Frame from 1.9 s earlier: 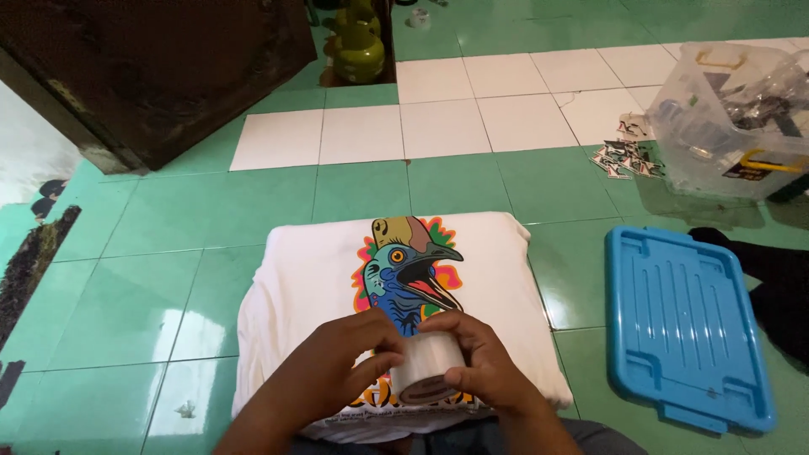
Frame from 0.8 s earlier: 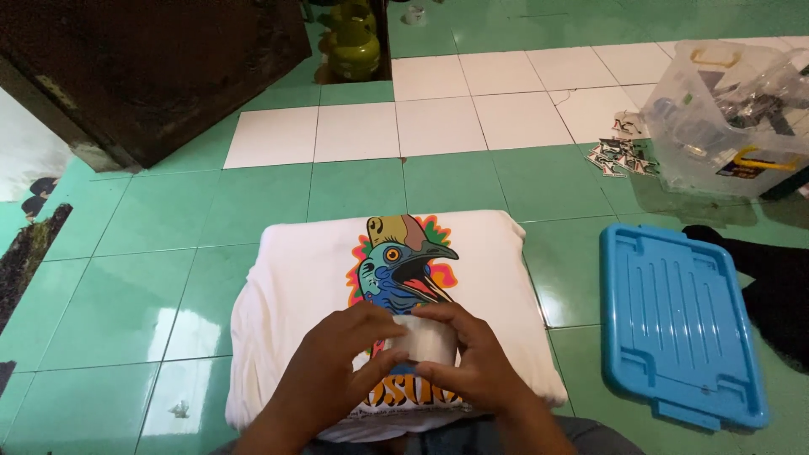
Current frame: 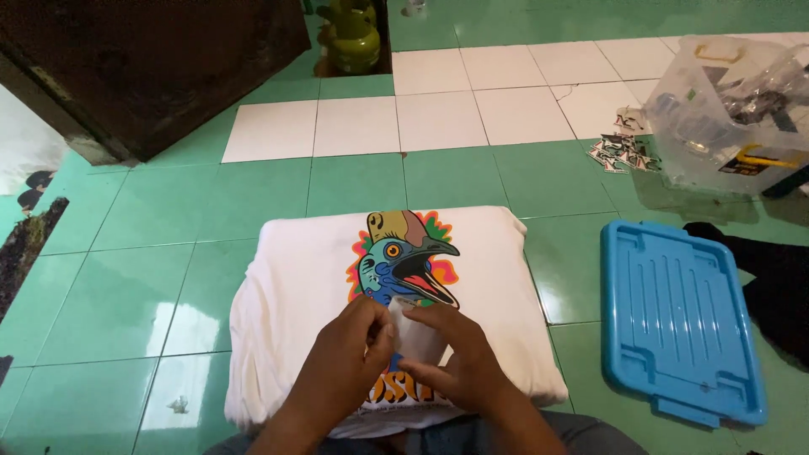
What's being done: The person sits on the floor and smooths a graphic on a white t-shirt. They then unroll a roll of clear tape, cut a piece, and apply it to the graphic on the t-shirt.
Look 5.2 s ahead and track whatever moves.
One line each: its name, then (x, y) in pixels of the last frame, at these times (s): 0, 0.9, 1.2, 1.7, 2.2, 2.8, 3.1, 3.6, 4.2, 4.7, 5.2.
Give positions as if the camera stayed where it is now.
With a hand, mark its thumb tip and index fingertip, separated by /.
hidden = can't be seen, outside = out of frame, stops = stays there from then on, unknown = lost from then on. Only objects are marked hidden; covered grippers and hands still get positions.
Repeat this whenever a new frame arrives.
roll of clear tape: (417, 332) (418, 332) (421, 341) (416, 352) (416, 343) (421, 361) (418, 374) (419, 366) (414, 377) (414, 368) (423, 373)
left hand: (389, 329)/(380, 340) (387, 342)/(401, 312) (388, 347)/(401, 335) (382, 347)/(383, 355) (380, 345)/(387, 346) (387, 372)/(399, 358) (389, 378)/(390, 383) (385, 370)/(389, 372) (379, 380)/(371, 388) (377, 383)/(395, 354) (388, 374)/(391, 382)
right hand: (399, 366)/(407, 314) (406, 367)/(413, 307) (412, 377)/(414, 312) (408, 383)/(406, 317) (409, 372)/(413, 303) (424, 392)/(412, 324) (423, 407)/(404, 337) (422, 401)/(408, 330) (406, 411)/(392, 340) (415, 401)/(407, 334) (424, 404)/(411, 336)

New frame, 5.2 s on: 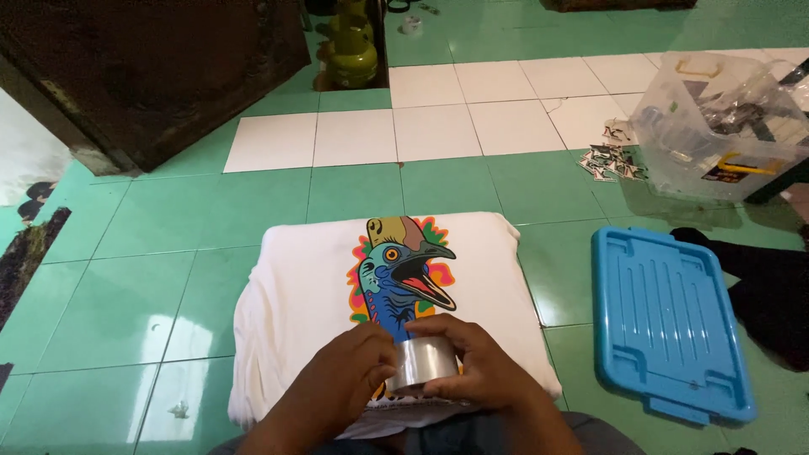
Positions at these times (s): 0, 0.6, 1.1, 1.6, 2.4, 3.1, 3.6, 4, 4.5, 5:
roll of clear tape: (421, 364) (411, 370) (416, 371) (409, 356) (399, 363) (402, 350) (402, 366) (418, 340) (413, 339) (413, 336)
left hand: (387, 365)/(390, 372) (381, 363)/(375, 369) (382, 363)/(385, 355) (369, 349)/(377, 342) (365, 354)/(372, 349) (361, 336)/(367, 334) (361, 373)/(364, 360) (380, 348)/(377, 312) (371, 333)/(377, 332) (369, 338)/(376, 342)
right hand: (422, 393)/(409, 330) (424, 376)/(405, 322) (448, 366)/(418, 315) (431, 358)/(414, 309) (427, 349)/(409, 310) (428, 336)/(417, 306) (443, 368)/(426, 321) (462, 321)/(431, 296) (453, 316)/(428, 297) (445, 329)/(430, 294)

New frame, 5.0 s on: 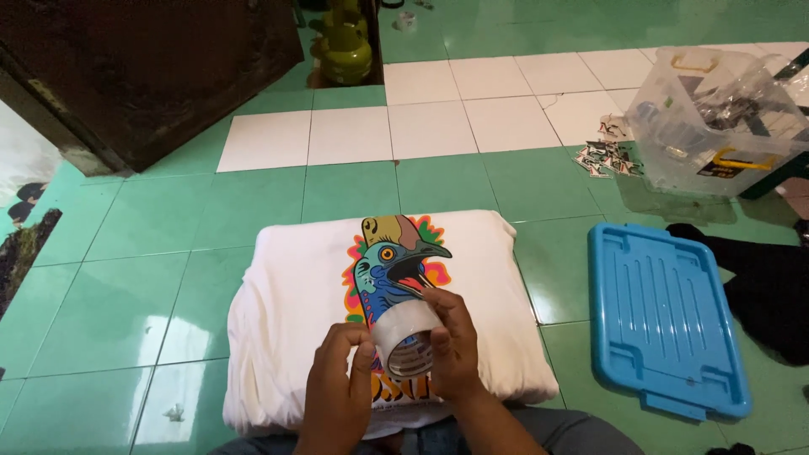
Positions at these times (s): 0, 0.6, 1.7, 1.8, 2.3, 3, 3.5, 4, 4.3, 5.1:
roll of clear tape: (408, 339) (413, 328) (411, 349) (410, 352) (412, 345) (405, 348) (400, 348) (410, 347) (406, 352) (393, 367)
left hand: (364, 341)/(371, 345) (353, 324)/(349, 299) (388, 362)/(371, 364) (378, 360)/(367, 366) (388, 353)/(382, 334) (377, 354)/(372, 361) (400, 366)/(377, 361) (394, 360)/(388, 365) (383, 344)/(389, 344) (350, 312)/(355, 309)
right hand: (440, 332)/(426, 296) (427, 340)/(426, 292) (404, 385)/(402, 321) (400, 393)/(399, 325) (401, 377)/(408, 314) (391, 372)/(396, 311) (390, 367)/(393, 317) (394, 373)/(396, 304) (409, 352)/(403, 304) (393, 358)/(376, 376)

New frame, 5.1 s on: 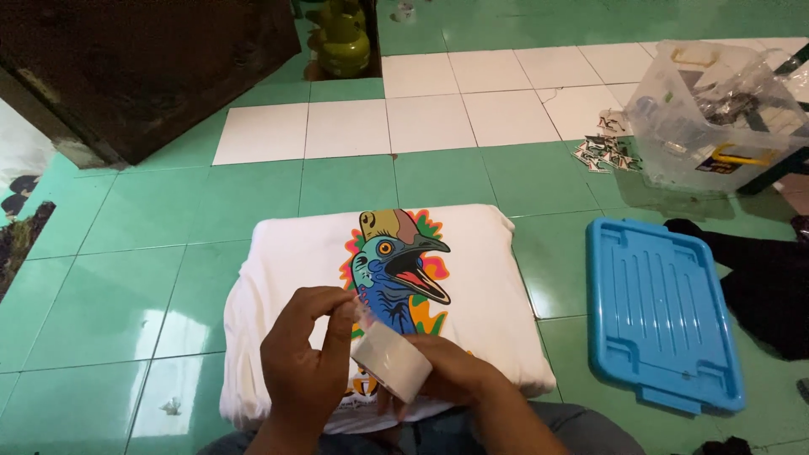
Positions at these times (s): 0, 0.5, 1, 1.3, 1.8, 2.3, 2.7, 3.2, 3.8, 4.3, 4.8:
roll of clear tape: (391, 360) (364, 347) (357, 347) (384, 327) (412, 328) (402, 350) (411, 354) (407, 357) (399, 326) (428, 262) (419, 284)
left hand: (347, 305)/(352, 302) (328, 301)/(335, 293) (326, 294)/(332, 294) (290, 291)/(296, 288) (291, 305)/(300, 300) (319, 327)/(324, 298) (371, 363)/(366, 365) (365, 358)/(350, 359) (356, 320)/(355, 314) (319, 277)/(321, 273) (310, 294)/(310, 292)
right hand: (390, 352)/(373, 369) (372, 351)/(384, 291) (362, 387)/(368, 380) (398, 345)/(406, 338) (405, 344)/(419, 337) (400, 367)/(397, 357) (403, 366)/(412, 360) (395, 361)/(419, 360) (380, 332)/(399, 322) (408, 258)/(436, 257) (404, 291)/(397, 283)

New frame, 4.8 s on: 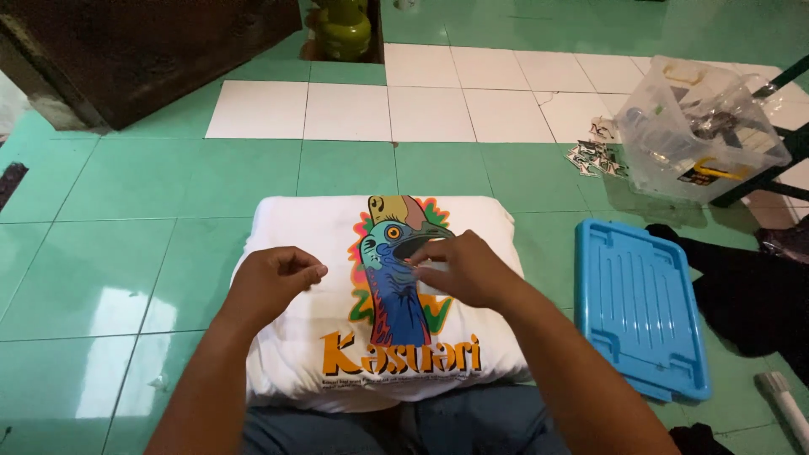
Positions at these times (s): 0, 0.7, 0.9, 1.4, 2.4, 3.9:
roll of clear tape: (432, 268) (406, 306) (402, 319) hidden hidden (451, 376)
left hand: (323, 273)/(322, 271) (237, 265)/(221, 258) (327, 309)/(325, 273) (378, 351)/(367, 362) (385, 381)/(374, 385) (403, 384)/(362, 391)
right hand: (418, 274)/(410, 267) (388, 298)/(384, 299) (381, 314)/(387, 322) (385, 351)/(388, 346) (419, 384)/(418, 383) (430, 383)/(433, 380)

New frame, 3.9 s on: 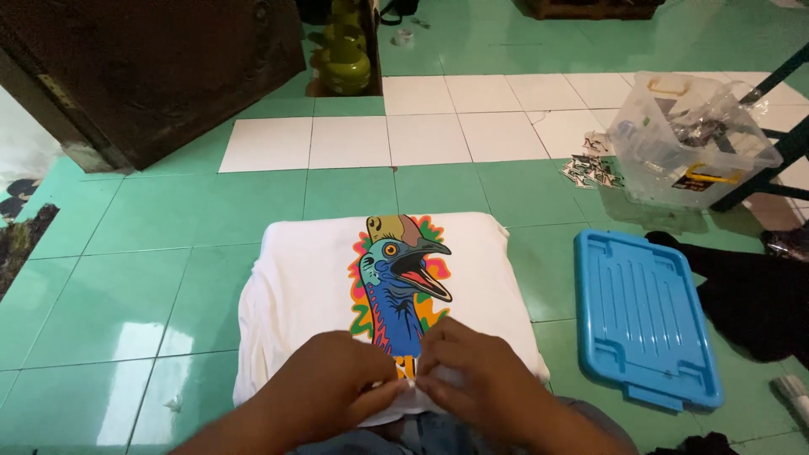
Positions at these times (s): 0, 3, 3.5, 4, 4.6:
roll of clear tape: (442, 377) hidden hidden (433, 394) (428, 375)

